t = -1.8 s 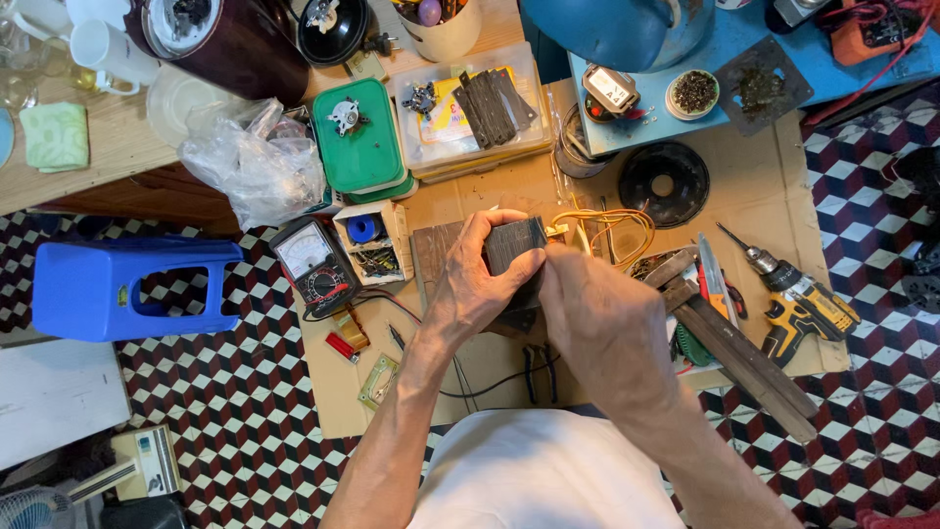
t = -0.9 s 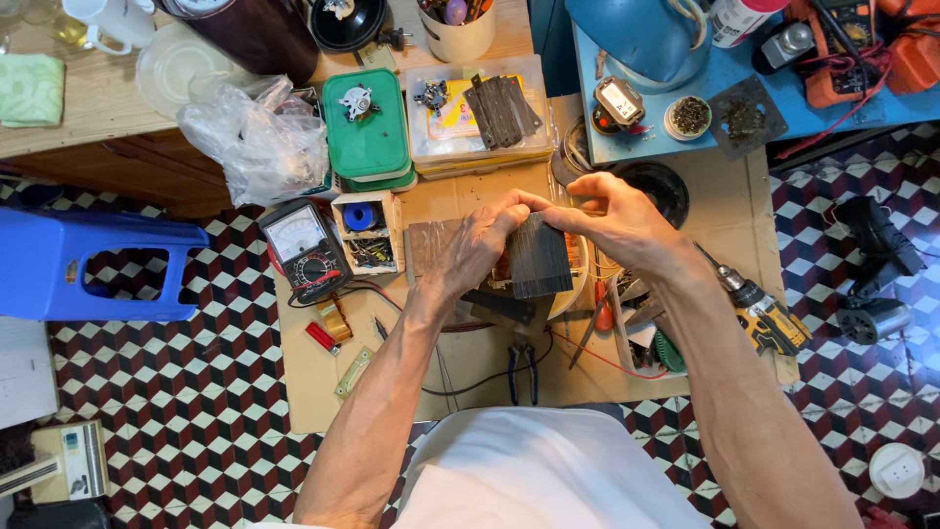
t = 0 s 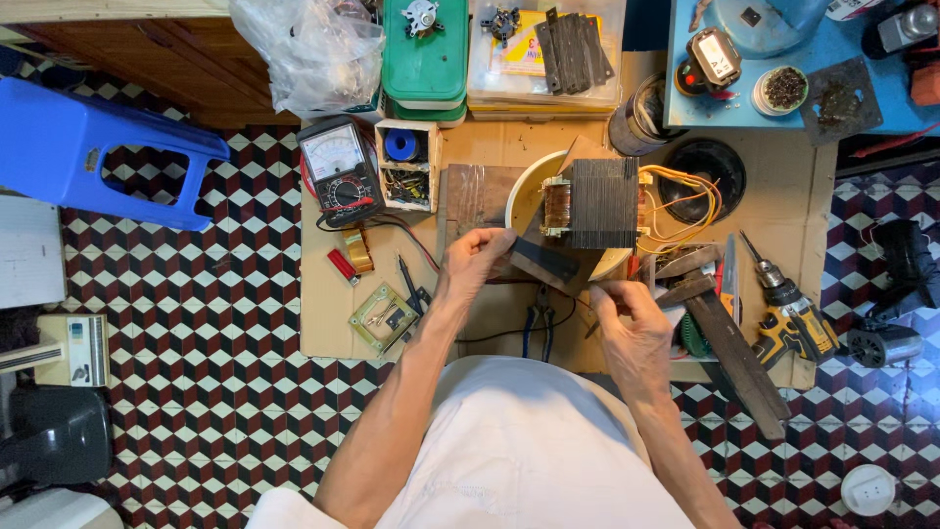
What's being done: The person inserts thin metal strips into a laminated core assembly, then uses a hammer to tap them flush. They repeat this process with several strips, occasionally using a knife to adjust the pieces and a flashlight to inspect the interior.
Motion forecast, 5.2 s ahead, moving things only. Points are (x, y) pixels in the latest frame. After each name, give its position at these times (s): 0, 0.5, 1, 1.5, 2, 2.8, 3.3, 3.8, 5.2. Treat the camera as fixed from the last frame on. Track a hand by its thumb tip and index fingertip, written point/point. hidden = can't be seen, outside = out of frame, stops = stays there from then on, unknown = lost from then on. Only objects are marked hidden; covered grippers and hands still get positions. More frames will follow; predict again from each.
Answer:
laminated transformer core with coil: (602, 203) (602, 203) (602, 203) (606, 192) (603, 187) (604, 193) (609, 201) (610, 198) (620, 193)
thin dark metal strip: (543, 260) (563, 267) (754, 210) (730, 170) (721, 165) hidden hidden hidden hidden
thin dark metal strip: hidden (555, 279) (565, 249) hidden hidden hidden (587, 247) (587, 247) (726, 203)
left hand: (507, 237)/(508, 240) (517, 243)/(519, 257) (527, 245)/(524, 248) (599, 192)/(579, 153) (649, 178)/(631, 133) (651, 193)/(640, 143) (638, 223)/(634, 158) (635, 187)/(627, 132) (663, 190)/(654, 128)
right hand: (595, 295)/(596, 291) (594, 281)/(586, 276) (792, 229)/(805, 210) (720, 182)/(747, 175) (709, 183)/(739, 175) (652, 117)/(671, 129) (651, 147)/(675, 124) (661, 140)/(699, 113) (731, 206)/(727, 182)

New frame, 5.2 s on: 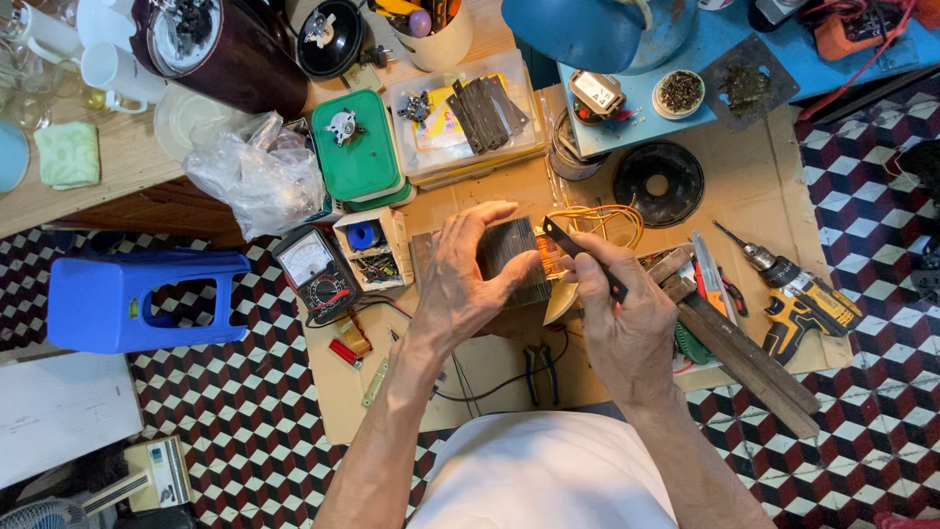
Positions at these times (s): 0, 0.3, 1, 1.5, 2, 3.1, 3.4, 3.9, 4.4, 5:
laminated transformer core with coil: (513, 259) (513, 256) (511, 255) (507, 255) (514, 265) (515, 267) (517, 272) (508, 267) (516, 278) (521, 263)
thin dark metal strip: (582, 257) (556, 248) (531, 234) (531, 230) (531, 226) (533, 225) (535, 227) (531, 227) (601, 189) (565, 233)
left hand: (531, 256)/(507, 206) (539, 256)/(519, 213) (534, 255)/(519, 212) (527, 249)/(524, 214) (521, 252)/(527, 217) (523, 256)/(529, 223) (523, 256)/(526, 227) (519, 255)/(521, 226) (528, 261)/(516, 234) (528, 247)/(516, 227)
right hand: (582, 262)/(578, 239) (555, 255)/(557, 233) (538, 257)/(541, 239) (524, 215)/(539, 222) (530, 202)/(526, 205) (527, 199)/(530, 210) (524, 238)/(544, 229) (534, 236)/(550, 251) (620, 188)/(629, 216) (567, 248)/(573, 251)

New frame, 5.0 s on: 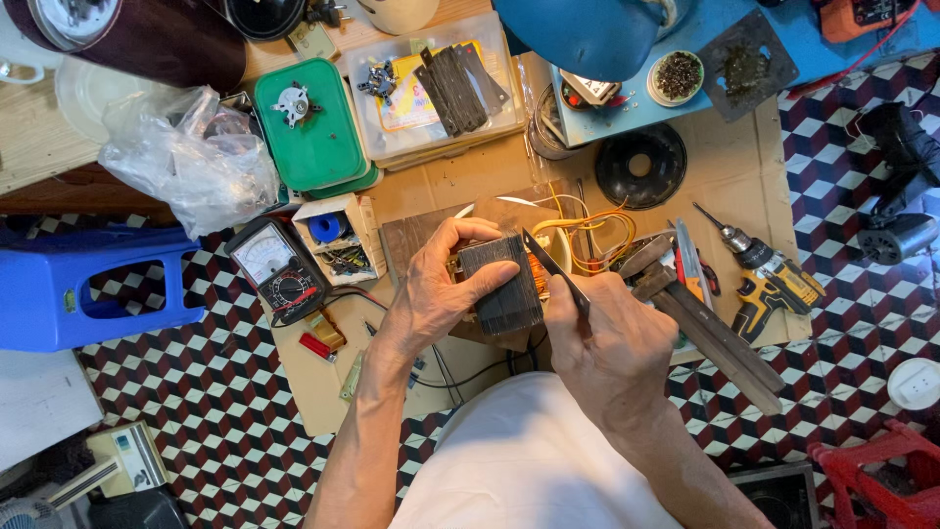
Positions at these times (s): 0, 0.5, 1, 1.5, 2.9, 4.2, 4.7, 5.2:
laminated transformer core with coil: (502, 285) (503, 286) (504, 287) (493, 281) (489, 284) (484, 276) (492, 266) (492, 272)
thin dark metal strip: (555, 272) (552, 277) (553, 277) (523, 249) (517, 260) (509, 238) hidden hidden
left hand: (510, 270)/(495, 240) (513, 272)/(497, 240) (513, 272)/(498, 243) (508, 272)/(496, 242) (510, 303)/(483, 262) (498, 274)/(503, 235) (497, 254)/(502, 217) (504, 267)/(501, 224)
right hand: (557, 286)/(563, 290) (552, 292)/(564, 293) (554, 291)/(564, 295) (523, 271)/(544, 293) (533, 281)/(544, 294) (504, 254)/(524, 267) (600, 280)/(599, 280) (509, 229)/(533, 240)

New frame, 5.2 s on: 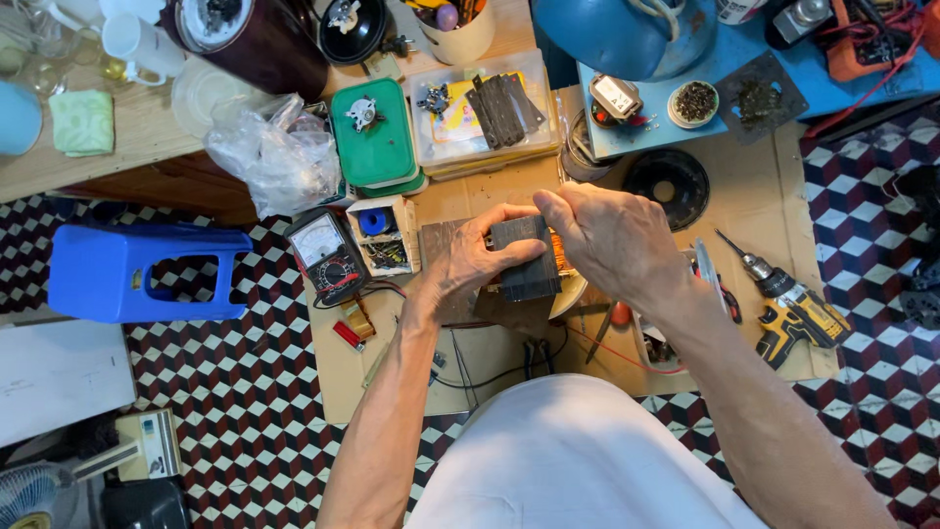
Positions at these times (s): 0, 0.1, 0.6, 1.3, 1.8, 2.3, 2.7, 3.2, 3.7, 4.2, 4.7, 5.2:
wooden-handled hammer: hidden hidden hidden (729, 359) (701, 379) (624, 281) (628, 283) (608, 282) (615, 282) (603, 278) (595, 289) (596, 277)
right hand: (543, 201)/(563, 219) (539, 214)/(567, 229) (541, 234)/(558, 235) (667, 320)/(681, 306) (685, 310)/(670, 302) (585, 247)/(591, 203) (593, 256)/(597, 210) (585, 258)/(586, 216) (584, 259)/(587, 220) (580, 256)/(579, 219) (573, 259)/(575, 226) (573, 259)/(579, 224)

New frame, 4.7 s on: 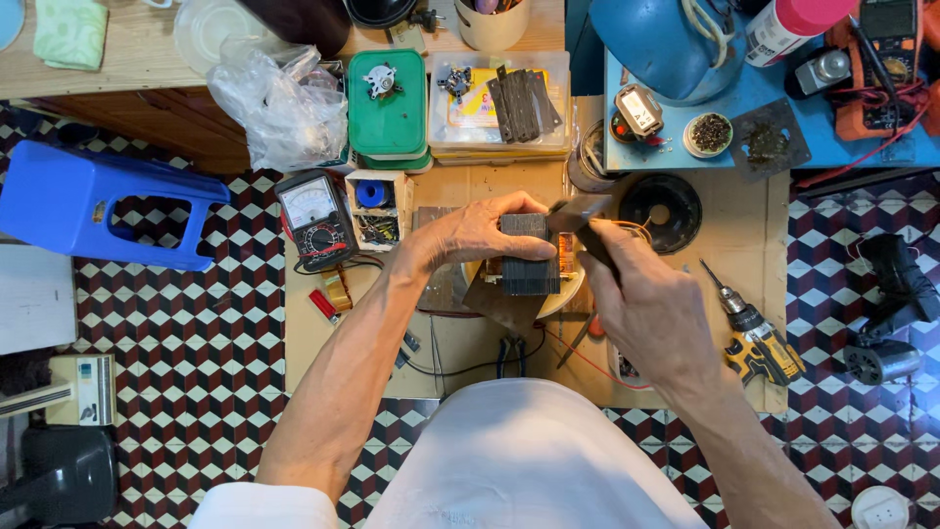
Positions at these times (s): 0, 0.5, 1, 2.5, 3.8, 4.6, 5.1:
wooden-handled hammer: (620, 275) (625, 264) (615, 273) (612, 264) (599, 277) (703, 393) (691, 378)
right hand: (588, 252)/(595, 221) (587, 253)/(597, 221) (585, 245)/(593, 216) (577, 249)/(589, 220) (568, 260)/(577, 233) (665, 359)/(687, 345) (654, 354)/(672, 338)

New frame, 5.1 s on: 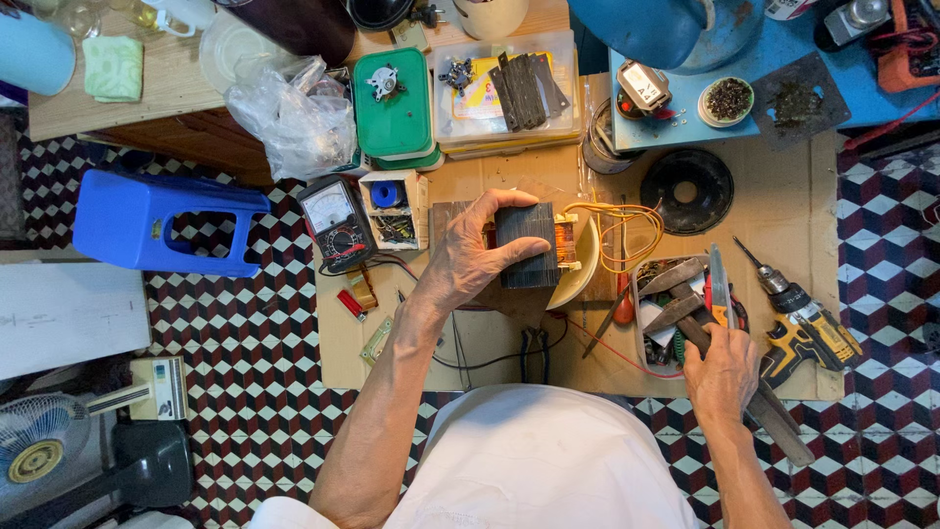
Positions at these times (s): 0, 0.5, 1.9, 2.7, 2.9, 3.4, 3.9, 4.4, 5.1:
left hand: (544, 247)/(530, 205) (536, 224)/(526, 205) (543, 217)/(542, 205) (544, 210)/(544, 208) (544, 211)/(543, 211) (553, 221)/(545, 215) (552, 209)/(544, 212) stops

